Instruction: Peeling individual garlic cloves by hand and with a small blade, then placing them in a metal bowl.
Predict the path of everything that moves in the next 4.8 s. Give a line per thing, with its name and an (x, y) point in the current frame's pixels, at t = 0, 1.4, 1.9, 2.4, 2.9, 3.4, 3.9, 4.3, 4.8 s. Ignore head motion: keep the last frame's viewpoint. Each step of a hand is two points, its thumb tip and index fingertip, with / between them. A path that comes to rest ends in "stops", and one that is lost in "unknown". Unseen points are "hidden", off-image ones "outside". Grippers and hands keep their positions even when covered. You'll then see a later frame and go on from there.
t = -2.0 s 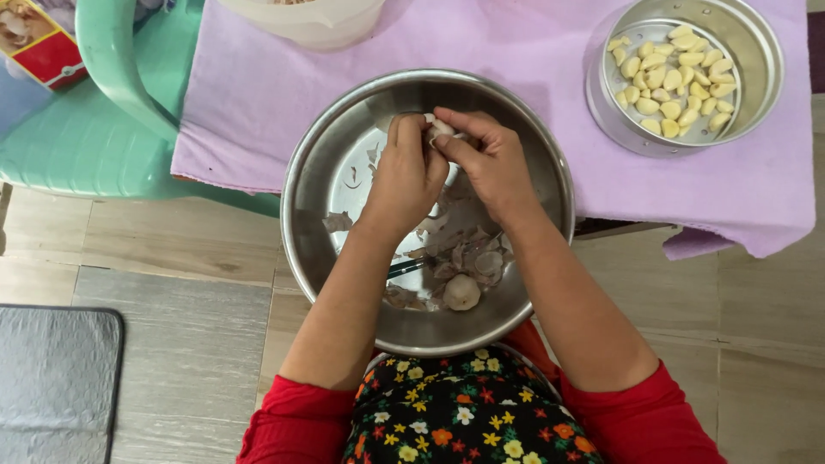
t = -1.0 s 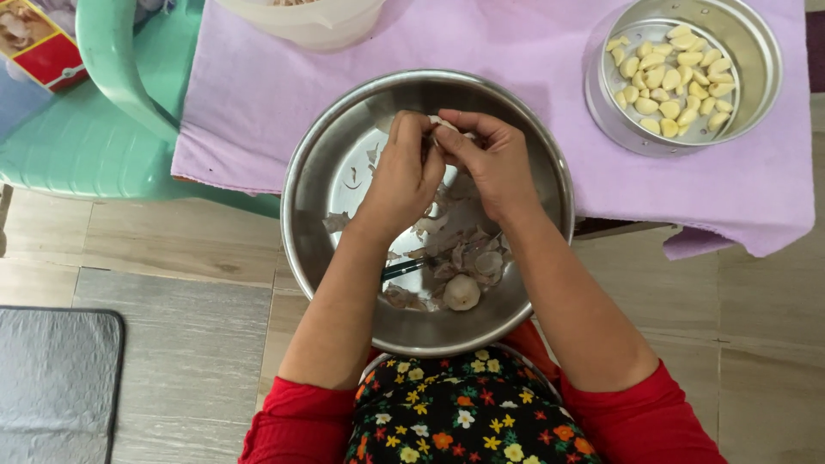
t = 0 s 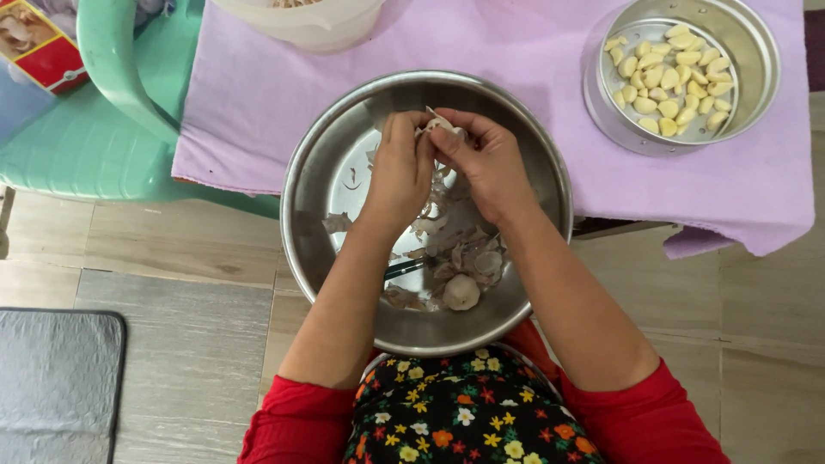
partial garlic bulb with papery skin: (437, 130) (435, 135) (437, 130) (440, 142) (434, 158) (441, 182) stops
left hand: (428, 133)/(429, 119) (420, 131)/(426, 125) (410, 125)/(424, 121) (394, 152)/(407, 125) (397, 146)/(409, 128) (433, 135)/(430, 124) (424, 132)/(422, 125) (426, 132)/(425, 124) (419, 135)/(422, 129)
right hand: (433, 128)/(438, 110) (434, 129)/(433, 120) (455, 114)/(442, 107) (455, 153)/(436, 115) (447, 145)/(438, 129) (425, 142)/(432, 118) (430, 134)/(427, 115) (432, 132)/(434, 118) (432, 135)/(430, 122)

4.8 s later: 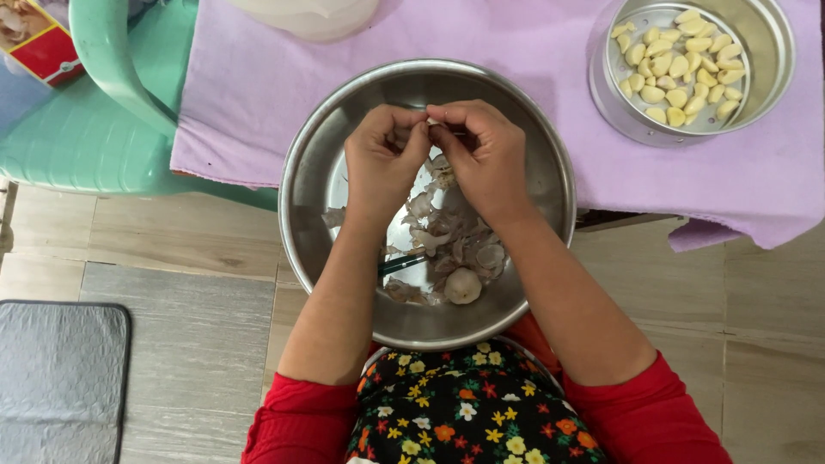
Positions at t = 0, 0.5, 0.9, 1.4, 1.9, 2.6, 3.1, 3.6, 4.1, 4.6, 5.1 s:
small knife with dark green handle: (420, 258) (420, 258) (420, 258) (420, 258) (420, 258) (420, 258) (427, 249) (416, 213) (444, 124) (448, 137) (447, 134)
plump garlic clove: (432, 121) (432, 124) (430, 124) (429, 126) (433, 122) (444, 122) (445, 119) (480, 98) (446, 117) stops
left hand: (420, 123)/(423, 118) (419, 125)/(424, 122) (418, 128)/(421, 123) (416, 130)/(421, 128) (420, 126)/(423, 140) (383, 136)/(386, 141) (409, 264)/(416, 253) (386, 250)/(399, 216) (418, 151)/(432, 124) (433, 155)/(434, 117) (433, 151)/(432, 108)
right hand: (433, 123)/(431, 110) (433, 126)/(433, 113) (430, 127)/(430, 116) (430, 129)/(429, 118) (433, 127)/(430, 115) (438, 127)/(441, 110) (443, 124)/(441, 102) (478, 103)/(480, 76) (443, 124)/(447, 99) (444, 129)/(446, 106) (439, 130)/(439, 110)

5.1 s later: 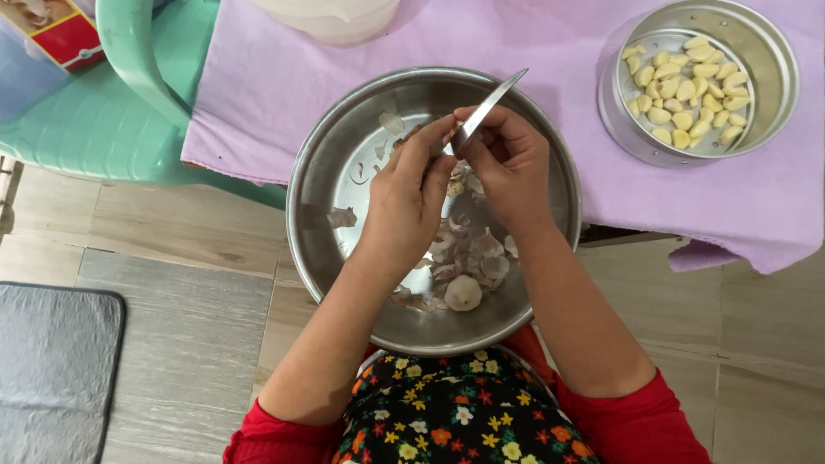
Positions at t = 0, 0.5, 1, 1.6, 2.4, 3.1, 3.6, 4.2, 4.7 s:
small knife with dark green handle: (460, 139) (459, 134) (462, 134) (457, 133) (421, 160) (454, 144) stops
plump garlic clove: (460, 126) (462, 123) (463, 124) (460, 124) (489, 116) (458, 130) stops
left hand: (445, 155)/(447, 113) (449, 155)/(454, 118) (450, 156)/(450, 121) (445, 150)/(449, 121) (416, 156)/(426, 126) (443, 160)/(447, 123) (438, 156)/(449, 126) stops
right hand: (451, 135)/(453, 116) (456, 132)/(464, 118) (455, 130)/(459, 124) (455, 129)/(461, 123) (490, 119)/(491, 101) (465, 135)/(460, 118) (459, 138)/(458, 128) (454, 138)/(453, 127) (451, 136)/(449, 132)

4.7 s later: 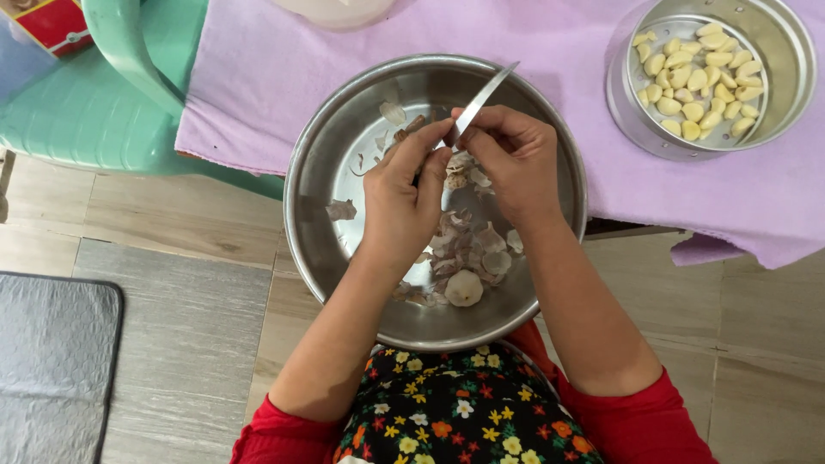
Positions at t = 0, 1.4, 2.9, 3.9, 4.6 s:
small knife with dark green handle: (455, 131) (397, 135) (452, 132) stops
plump garlic clove: (459, 122) (493, 97) (457, 120) stops
left hand: (440, 148)/(449, 119) (391, 144)/(399, 116) (440, 148)/(447, 116) (441, 164)/(440, 119) (438, 159)/(444, 120)
right hand: (455, 126)/(452, 122) (497, 103)/(486, 89) (448, 135)/(460, 115) (450, 134)/(446, 110) (451, 135)/(450, 110)

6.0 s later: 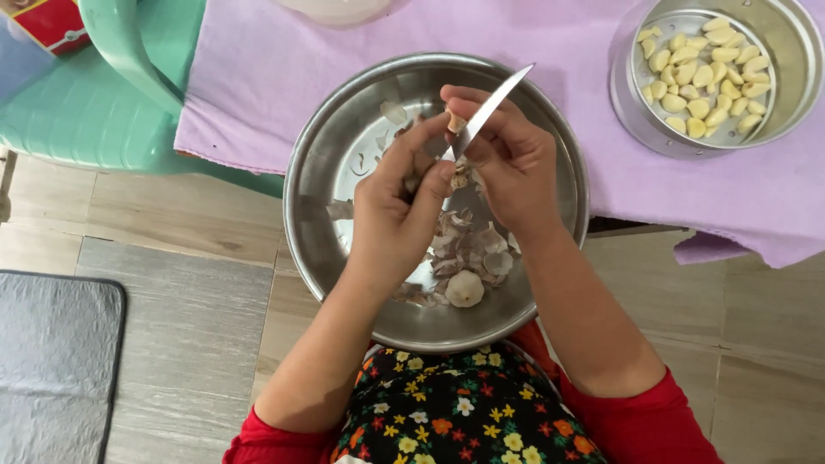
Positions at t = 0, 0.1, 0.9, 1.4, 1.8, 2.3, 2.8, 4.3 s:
small knife with dark green handle: (458, 146) (459, 145) (449, 135) (413, 149) (422, 136) (439, 129) (414, 137) (367, 138)
plump garlic clove: (456, 124) (456, 127) (461, 126) (473, 116) (465, 116) (459, 123) (520, 80) hidden
left hand: (447, 168)/(445, 122) (446, 170)/(448, 123) (438, 154)/(448, 120) (397, 140)/(407, 106) (418, 160)/(414, 116) (427, 154)/(437, 118) (410, 140)/(417, 105) (361, 128)/(365, 103)
right hand: (458, 135)/(451, 109) (455, 138)/(451, 110) (455, 136)/(453, 106) (482, 123)/(470, 95) (475, 125)/(468, 100) (467, 136)/(461, 111) (530, 95)/(521, 71) (423, 179)/(418, 174)

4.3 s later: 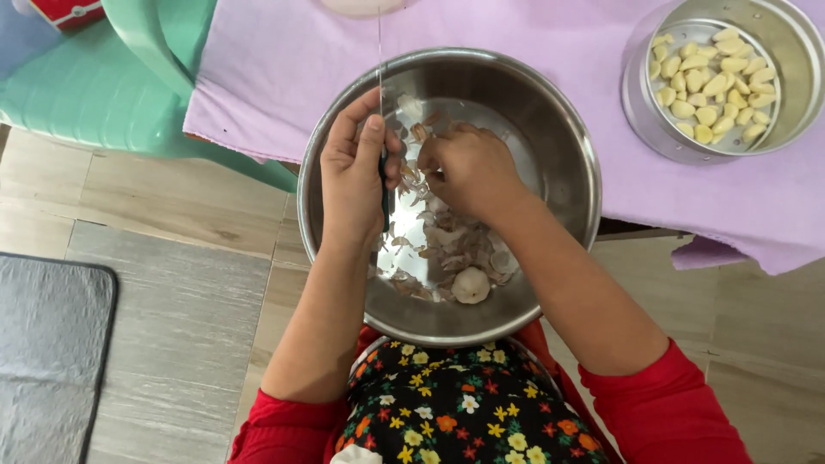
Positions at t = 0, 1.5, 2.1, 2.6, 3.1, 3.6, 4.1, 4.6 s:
small knife with dark green handle: (382, 129) (471, 130) (464, 127) (478, 144) (480, 136) (457, 128) (451, 124) (482, 142)
small slim garlic clove: (423, 171) (471, 121) (474, 122) (476, 115) (478, 115) (469, 127) (474, 119) (478, 117)
left hand: (377, 118)/(381, 94) (462, 147)/(469, 119) (455, 150)/(448, 99) (476, 157)/(479, 104) (478, 150)/(486, 106) (457, 143)/(462, 105) (442, 143)/(444, 99) (475, 158)/(478, 104)
right hand: (432, 174)/(427, 169) (484, 117)/(471, 96) (486, 116)/(471, 92) (490, 120)/(474, 97) (487, 118)/(471, 96) (479, 125)/(467, 97) (486, 122)/(478, 98) (490, 121)/(478, 96)

